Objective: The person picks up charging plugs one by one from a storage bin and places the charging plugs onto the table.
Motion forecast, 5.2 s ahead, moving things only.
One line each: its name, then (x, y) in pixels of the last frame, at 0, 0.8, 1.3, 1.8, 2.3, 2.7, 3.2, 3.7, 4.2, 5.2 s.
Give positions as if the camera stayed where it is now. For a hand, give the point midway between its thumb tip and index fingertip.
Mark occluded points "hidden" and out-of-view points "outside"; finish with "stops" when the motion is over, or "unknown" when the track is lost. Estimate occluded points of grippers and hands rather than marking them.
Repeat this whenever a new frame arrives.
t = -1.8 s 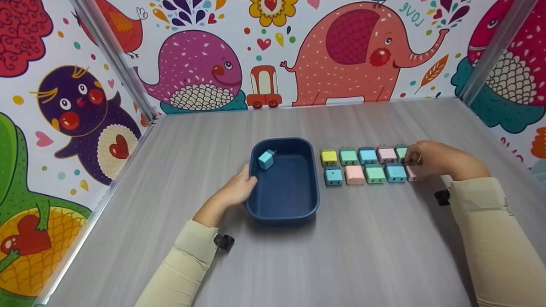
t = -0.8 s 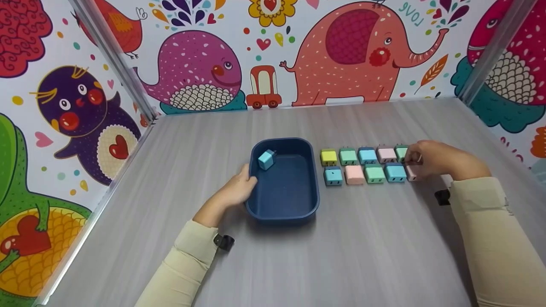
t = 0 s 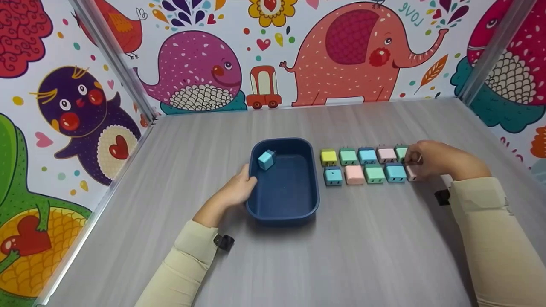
right hand: (409, 174) (412, 169) (412, 160) (409, 154) (402, 155) (395, 158) (370, 165) (339, 157) (302, 164) (268, 166)

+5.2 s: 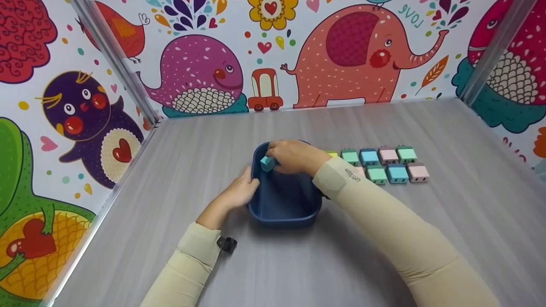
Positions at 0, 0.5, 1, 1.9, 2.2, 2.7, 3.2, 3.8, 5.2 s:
light blue charging plug: (267, 163) (268, 165) (278, 173) (283, 179) (283, 180) (283, 182) (281, 191) (281, 193) (340, 184)
right hand: (270, 168) (269, 171) (273, 173) (281, 183) (281, 184) (280, 185) (279, 195) (277, 197) (337, 188)

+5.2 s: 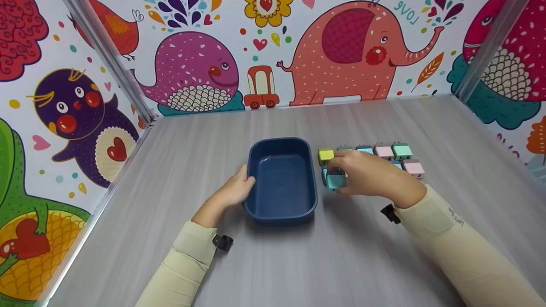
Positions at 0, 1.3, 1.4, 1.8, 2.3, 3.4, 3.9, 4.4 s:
light blue charging plug: (336, 181) (335, 199) stops
right hand: (333, 185) (334, 201) (334, 201) (334, 202) (335, 204) (334, 203) (333, 181) (359, 142)

